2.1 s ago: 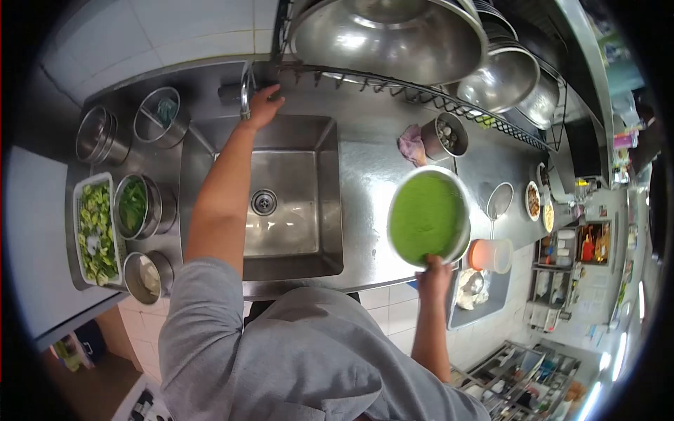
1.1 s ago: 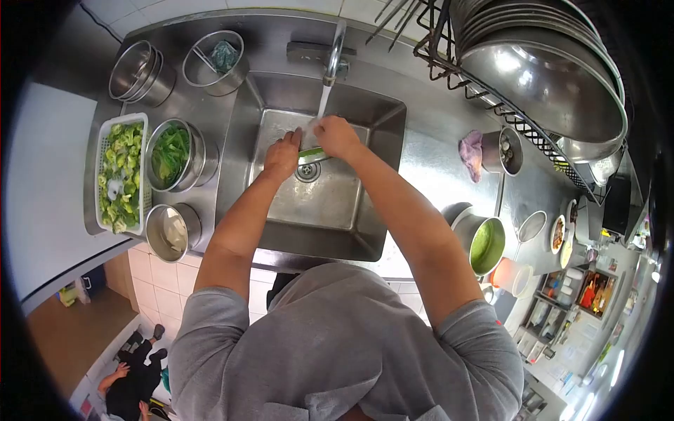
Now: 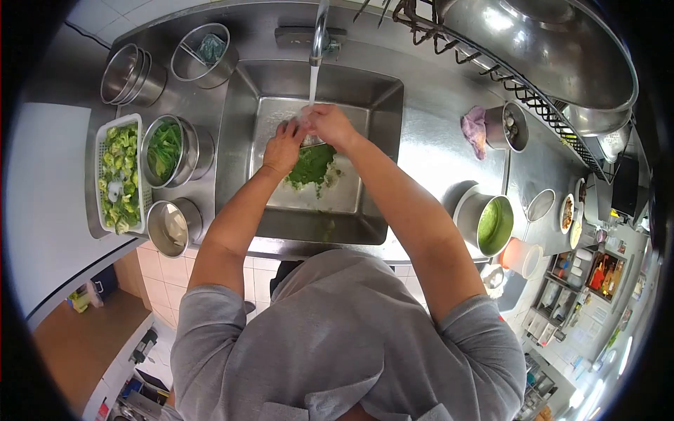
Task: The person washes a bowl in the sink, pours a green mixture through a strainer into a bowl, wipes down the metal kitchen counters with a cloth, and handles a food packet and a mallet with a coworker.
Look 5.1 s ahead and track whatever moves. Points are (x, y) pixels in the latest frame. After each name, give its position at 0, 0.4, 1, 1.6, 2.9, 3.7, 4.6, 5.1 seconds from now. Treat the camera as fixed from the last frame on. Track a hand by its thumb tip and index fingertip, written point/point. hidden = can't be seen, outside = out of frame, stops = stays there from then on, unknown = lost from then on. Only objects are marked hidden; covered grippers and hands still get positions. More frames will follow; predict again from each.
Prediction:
steel mixing bowl: (312, 137) (308, 142) (327, 162) (359, 159) (429, 167) (429, 167) hidden hidden
left hand: (294, 143)/(304, 126) (292, 146)/(303, 127) (301, 164)/(320, 147) (333, 182)/(329, 166) (363, 344)/(361, 330) (293, 404)/(300, 393) (327, 354)/(323, 348) (326, 392)/(326, 385)
right hand: (308, 116)/(301, 115) (314, 123)/(308, 123) (375, 241)/(375, 229) (409, 287)/(411, 279) (347, 393)/(351, 387) (289, 413)/(290, 408) outside outside

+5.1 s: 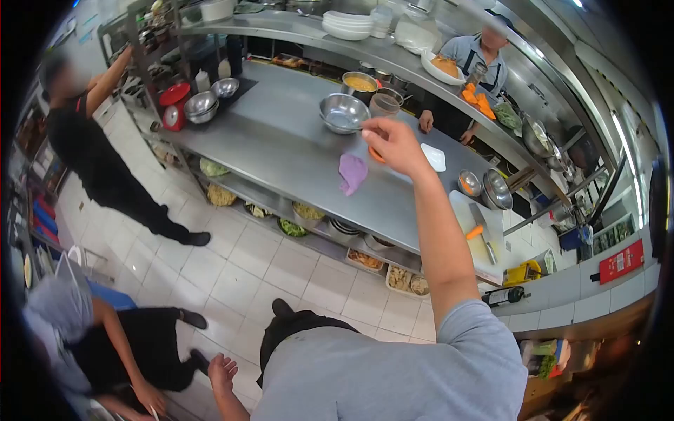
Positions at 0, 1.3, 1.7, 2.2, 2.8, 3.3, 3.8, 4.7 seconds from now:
white paper napkin: hidden hidden (440, 16) (331, 139) (301, 260) (251, 288) (252, 296) (271, 286)
left hand: (219, 354)/(222, 354) (234, 262)/(236, 268) (236, 208)/(239, 213) (301, 151)/(300, 132) (252, 287)/(257, 283) (236, 309)/(246, 304) (238, 322)/(248, 315) (250, 310)/(260, 304)
right hand: (367, 134)/(367, 127) (430, 19)/(429, 24) (449, 13)/(444, 14) (329, 122)/(328, 121) (307, 263)/(304, 266) (255, 284)/(253, 288) (257, 288)/(252, 291) (273, 274)/(265, 280)

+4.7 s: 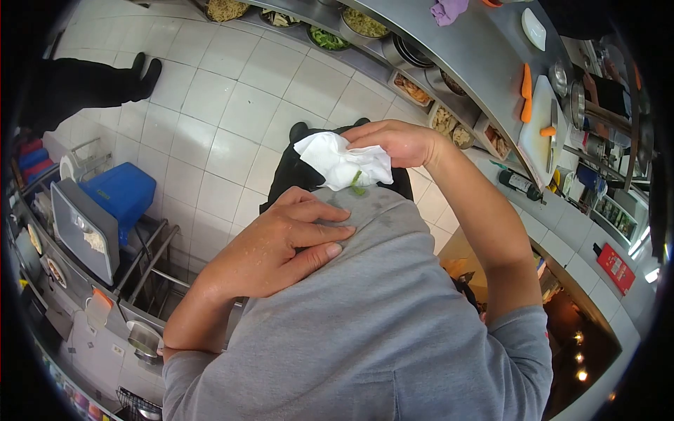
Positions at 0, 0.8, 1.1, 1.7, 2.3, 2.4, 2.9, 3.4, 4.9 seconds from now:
white paper napkin: (343, 162) (350, 165) (343, 173) (370, 118) (345, 177) (347, 179) (355, 177) (376, 216) hidden
left hand: (339, 255)/(352, 233) (342, 237)/(354, 216) (346, 235)/(354, 217) (346, 238)/(355, 217) (349, 244)/(360, 222) (350, 247)/(359, 224) (344, 260)/(355, 236) (345, 285)/(353, 263) (342, 283)/(338, 277)
right hand: (349, 145)/(330, 148) (356, 167)/(341, 161) (359, 192)/(347, 168) (374, 118)/(353, 107) (353, 179)/(340, 171) (354, 184)/(344, 176) (362, 182)/(350, 177) (387, 220)/(372, 220) (550, 195)/(548, 194)

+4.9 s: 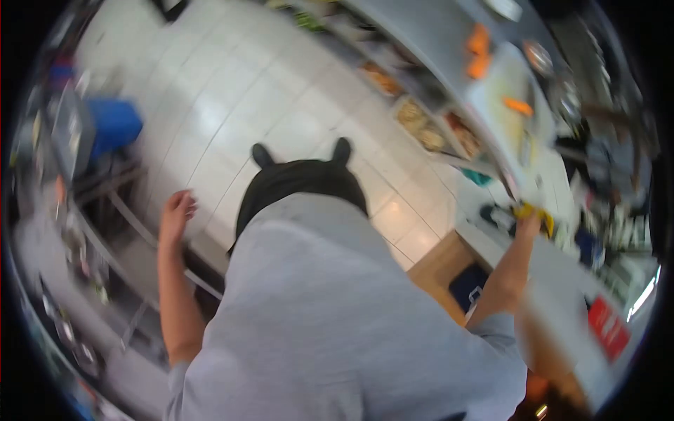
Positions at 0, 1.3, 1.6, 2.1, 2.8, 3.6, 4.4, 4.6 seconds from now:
steel mixing bowl: hidden (99, 290) (99, 290) (130, 300) (144, 308) (140, 301) (127, 313) (130, 312)
left hand: (189, 195)/(194, 194) (131, 324)/(132, 321) (132, 330)/(132, 327) (135, 314)/(137, 310) (144, 315)/(151, 316) (143, 312)/(146, 308) (130, 322)/(130, 324) (134, 322)/(136, 323)
right hand: (530, 207)/(527, 206) (94, 244)/(95, 242) (98, 292)/(97, 293) (112, 298)/(112, 304) (103, 284)/(99, 287) (134, 329)/(135, 329) (110, 303)/(106, 304) (102, 290)/(97, 290)

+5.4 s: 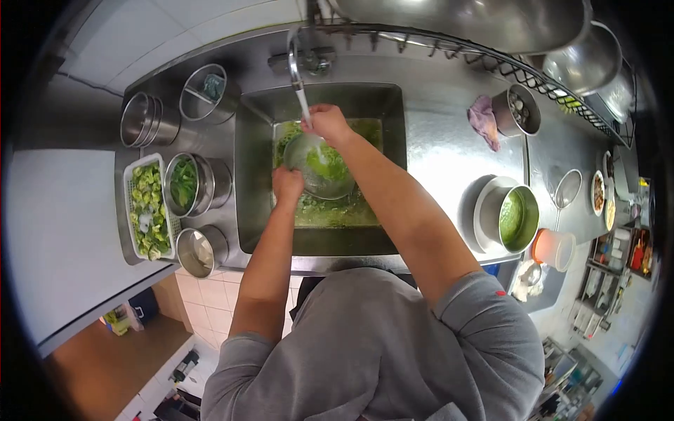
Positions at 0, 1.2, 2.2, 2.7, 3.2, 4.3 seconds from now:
steel mixing bowl: (320, 166) (349, 144) (335, 125) (345, 121) (350, 111) (334, 120)
left hand: (293, 168)/(288, 167) (320, 129)/(317, 122) (303, 131)/(304, 132) (306, 130)/(304, 127) (310, 111)/(306, 108) (300, 126)/(311, 128)
right hand: (306, 115)/(305, 120) (365, 186)/(355, 176) (344, 168)/(341, 148) (329, 166)/(324, 147) (326, 158)/(320, 133) (346, 164)/(330, 153)

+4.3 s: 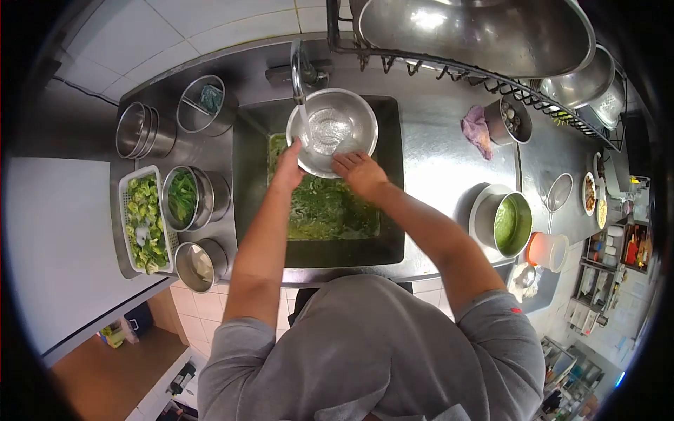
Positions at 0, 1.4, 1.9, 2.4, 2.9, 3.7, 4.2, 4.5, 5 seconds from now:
steel mixing bowl: (332, 133) (350, 174) (370, 216) (395, 164) (591, 72) (584, 67) stops
chrome swivel faucet: (296, 72) (296, 72) (296, 72) (296, 72) (296, 72) (296, 72) (268, 75) (267, 85) (267, 85)
left hand: (299, 139)/(309, 141) (302, 150)/(316, 156) (332, 192)/(337, 196) (312, 200)/(314, 205) (302, 222)/(303, 227) (286, 140)/(284, 144) (278, 85)/(263, 82) (275, 134)/(263, 131) (330, 254)/(325, 250)
right hand: (345, 177)/(328, 166) (376, 179)/(364, 171) (415, 238)/(409, 228) (502, 222)/(489, 206) (627, 148)/(625, 129) (384, 204)/(382, 200) (401, 200)/(402, 190) (413, 226)/(417, 204) (423, 239)/(427, 213)

